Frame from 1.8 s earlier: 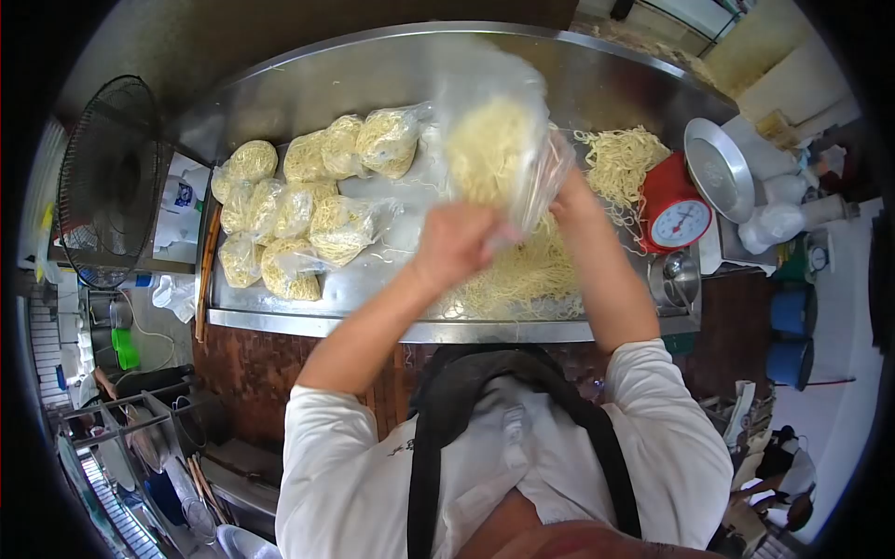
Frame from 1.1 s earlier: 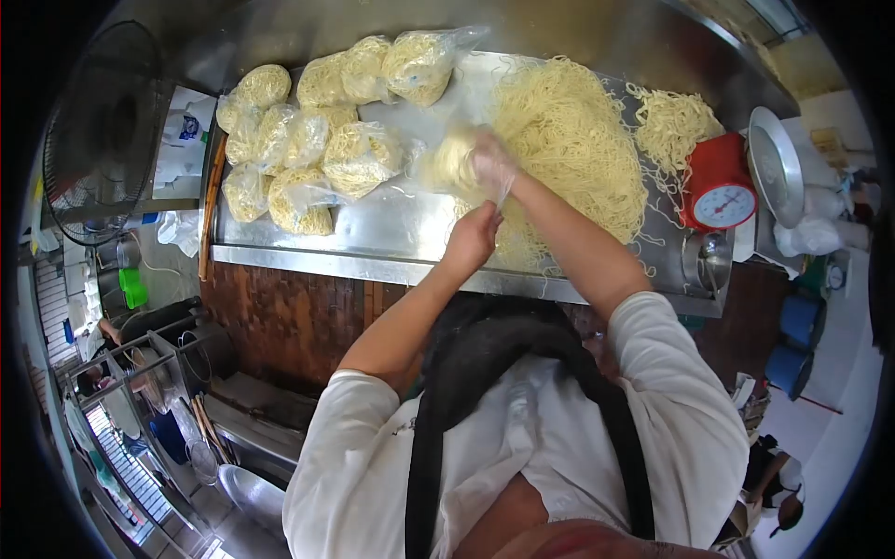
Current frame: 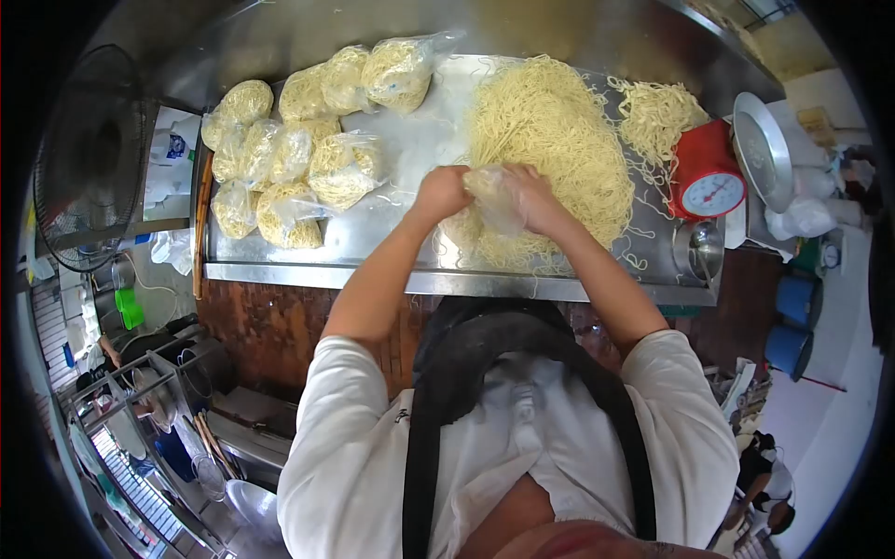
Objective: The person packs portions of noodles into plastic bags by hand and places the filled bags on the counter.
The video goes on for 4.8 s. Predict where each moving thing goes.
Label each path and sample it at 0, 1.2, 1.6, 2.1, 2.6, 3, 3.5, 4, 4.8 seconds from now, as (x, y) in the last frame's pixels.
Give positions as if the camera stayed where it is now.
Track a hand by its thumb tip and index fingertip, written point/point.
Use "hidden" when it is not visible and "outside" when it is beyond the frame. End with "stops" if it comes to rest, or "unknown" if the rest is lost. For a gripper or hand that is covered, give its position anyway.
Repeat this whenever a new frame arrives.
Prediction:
clear plastic bag of noodles: (482, 200) (419, 205) (449, 231) (451, 229) (461, 233) (458, 215) (438, 239) (414, 228) (385, 234)
left hand: (468, 197)/(468, 176) (454, 214)/(441, 206) (420, 194)/(429, 198) (415, 172)/(423, 179) (437, 176)/(444, 185) (491, 208)/(480, 172) (448, 228)/(443, 210) (432, 221)/(437, 197) (364, 186)/(365, 188)
right hand: (501, 203)/(495, 172) (467, 197)/(460, 189) (454, 213)/(438, 186) (454, 223)/(434, 202) (464, 204)/(443, 187) (496, 210)/(482, 200) (468, 182)/(454, 170) (538, 83)/(550, 81) (427, 153)/(413, 146)

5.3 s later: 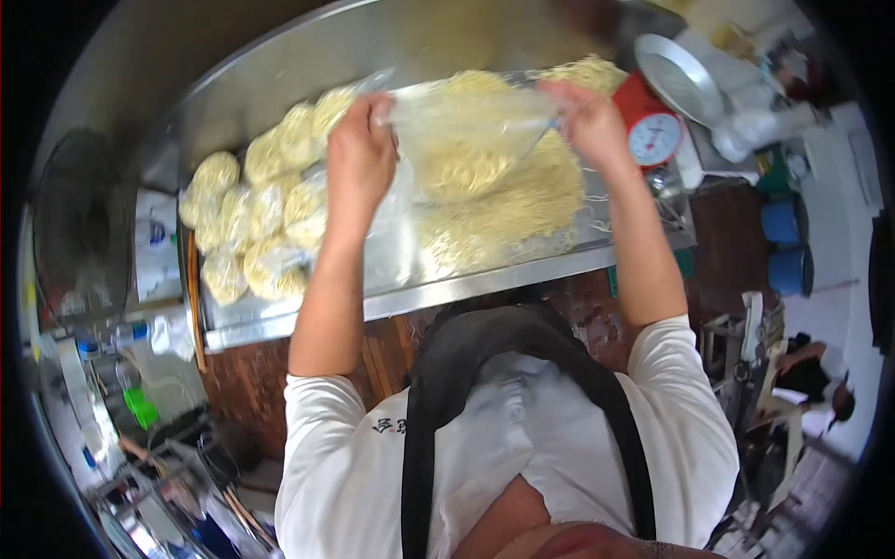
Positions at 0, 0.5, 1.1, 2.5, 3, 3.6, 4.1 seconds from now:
clear plastic bag of noodles: (461, 151) (710, 85) (718, 96) (232, 147) (237, 163) stops
clear plastic bag of noodles: hidden hidden hidden hidden hidden (766, 123) (768, 169)
left hand: (385, 111)/(391, 109) (680, 37)/(680, 34) (737, 59)/(716, 47) (197, 108)/(202, 104) (549, 125)/(532, 107) (638, 145)/(627, 135) (697, 151)/(684, 157)
right hand: (563, 107)/(541, 90) (743, 193)/(746, 175) (736, 206)/(737, 193) (573, 173)/(557, 155) (774, 149)/(780, 143) (781, 108)/(782, 106) (778, 172)/(765, 154)

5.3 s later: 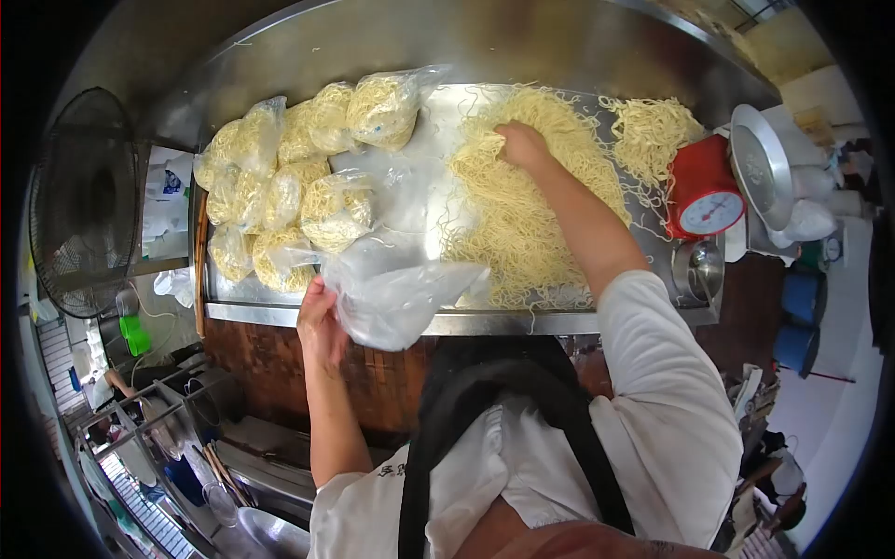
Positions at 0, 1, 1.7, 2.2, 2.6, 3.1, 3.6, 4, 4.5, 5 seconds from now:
clear plastic bag of noodles: (392, 291) (607, 16) (424, 183) (450, 200) (461, 203) (371, 250) (417, 245) (424, 246) (434, 250) (450, 243)
large bunch of yellow noodles: (496, 151) (584, 174) (426, 184) hidden hidden hidden hidden hidden hidden hidden
left hand: (331, 291)/(333, 270) (567, 18)/(539, 5) (423, 231)/(417, 214) (465, 235)/(459, 204) (446, 219)/(448, 197) (366, 276)/(368, 240) (433, 281)/(424, 248) (472, 268)/(471, 266) (409, 243)/(415, 246) (438, 229)/(426, 218)
right hand: (506, 153)/(500, 129) (591, 165)/(585, 94) (479, 211)/(464, 191) (483, 211)/(476, 200) (505, 199)/(485, 161) (570, 158)/(568, 151) (494, 223)/(482, 215) (424, 236)/(419, 221) (479, 236)/(465, 223) (492, 226)/(483, 221)

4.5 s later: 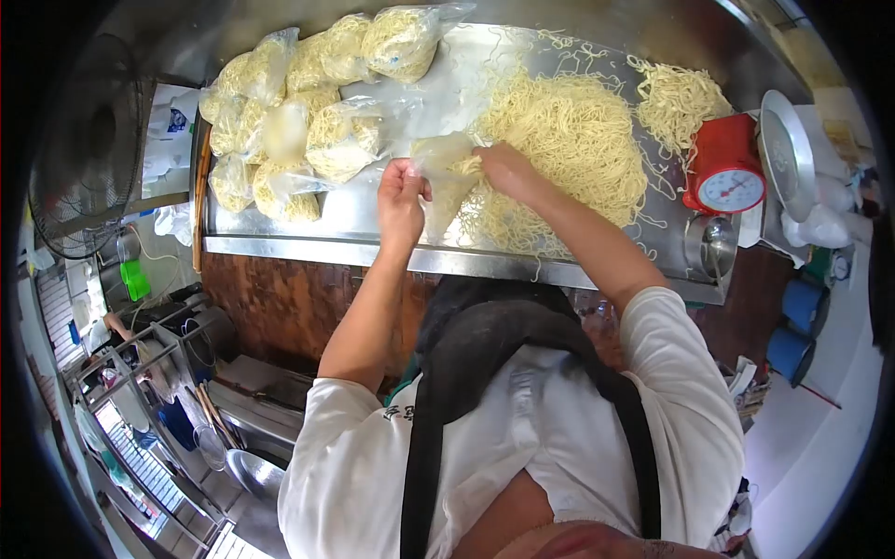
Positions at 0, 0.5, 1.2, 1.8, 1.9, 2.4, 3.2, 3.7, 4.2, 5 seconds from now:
clear plastic bag of noodles: (442, 179) (459, 176) (454, 203) (437, 188) (428, 192) (453, 187) (791, 146) (784, 143) (799, 165) (802, 166)
left hand: (417, 166)/(422, 170) (448, 156)/(437, 143) (458, 186)/(460, 169) (424, 218)/(396, 206) (410, 215)/(406, 209) (391, 200)/(384, 199) (837, 162)/(827, 152) (862, 210)/(851, 195) (871, 232)/(862, 214) (606, 177)/(604, 167)
right hand: (491, 172)/(477, 158) (506, 163)/(497, 157) (505, 117)/(495, 103) (496, 139)/(479, 107) (454, 176)/(427, 149) (508, 170)/(493, 159) (794, 325)/(804, 305) (803, 208)/(807, 206) (855, 224)/(857, 209) (726, 291)/(727, 278)

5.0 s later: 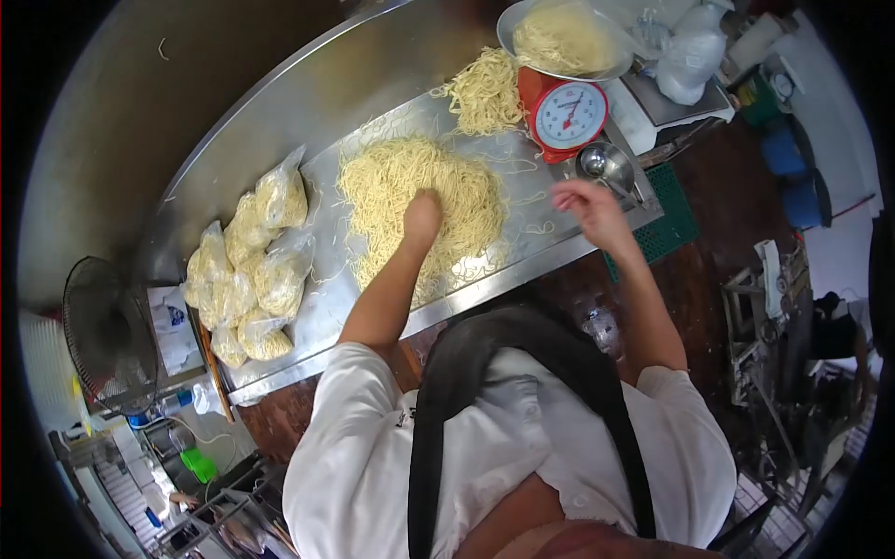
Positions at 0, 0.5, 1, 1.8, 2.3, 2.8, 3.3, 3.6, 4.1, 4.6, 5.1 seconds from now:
clear plastic bag of noodles: (566, 38) (566, 38) (566, 38) (566, 38) (566, 38) (566, 38) (566, 38) (566, 38) (582, 33) (584, 29) (556, 35)
small handful of yellow noodles: hidden hidden (425, 177) (424, 163) (390, 116) (434, 132) (543, 103) (563, 161) (675, 74) outside (562, 25)
left hand: (441, 200)/(435, 194) (400, 174)/(394, 167) (420, 192)/(412, 183) (415, 188)/(409, 185) (390, 145)/(379, 124) (429, 120)/(431, 123) (466, 149)/(470, 153) (645, 138)/(637, 131) outside outside outside
right hand: (568, 201)/(555, 190) (444, 197)/(438, 188) (439, 180)/(425, 158) (438, 166)/(418, 148) (399, 123)/(377, 106) (422, 154)/(415, 128) (535, 113)/(530, 78) (571, 132)/(573, 104) (668, 68)/(664, 49) outside (576, 31)/(559, 19)

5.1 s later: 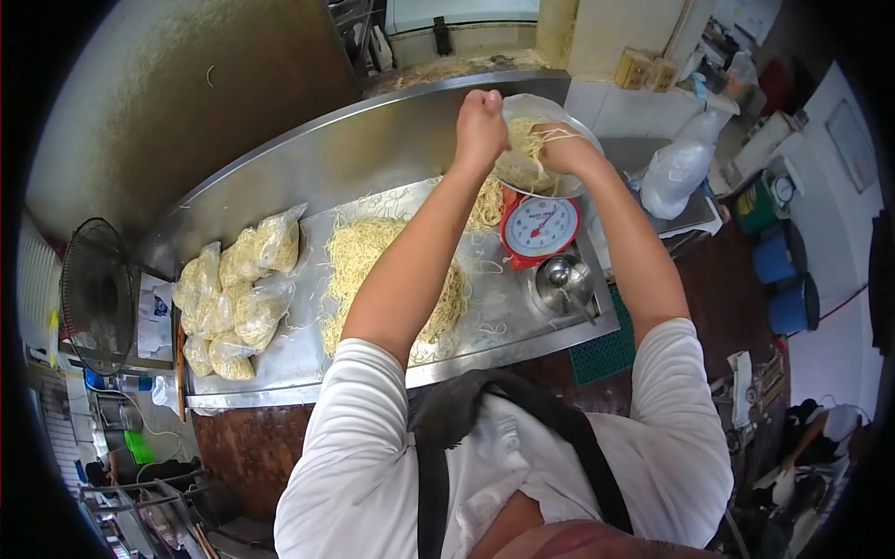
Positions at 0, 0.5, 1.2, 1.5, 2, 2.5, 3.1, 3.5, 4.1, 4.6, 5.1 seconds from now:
clear plastic bag of noodles: (529, 151) (477, 236) (423, 311) (411, 324) (253, 293) (218, 263) (225, 259) stops
empty clear plastic bag: hidden hidden hidden hidden hidden hidden hidden (677, 176) (702, 148) (546, 293) (312, 313)
small handful of yellow noodles: (531, 143) (483, 194) hidden hidden hidden hidden hidden hidden hidden hidden hidden
left hand: (497, 89)/(499, 105) (461, 186)/(447, 181) (378, 272)/(381, 282) (350, 289)/(352, 296) (172, 249)/(179, 249) (186, 268)/(190, 261) (451, 300)/(455, 297) (468, 307)/(469, 303) (472, 308)/(474, 306) (463, 217)/(505, 235) (285, 311)/(283, 303)
right hand: (542, 150)/(532, 135) (517, 199)/(502, 190) (472, 279)/(467, 273) (438, 301)/(431, 291) (217, 271)/(216, 265) (347, 332)/(345, 319) (702, 192)/(713, 181) (680, 154)/(678, 144) (738, 142)/(739, 141) (545, 270)/(535, 269) (348, 337)/(336, 332)

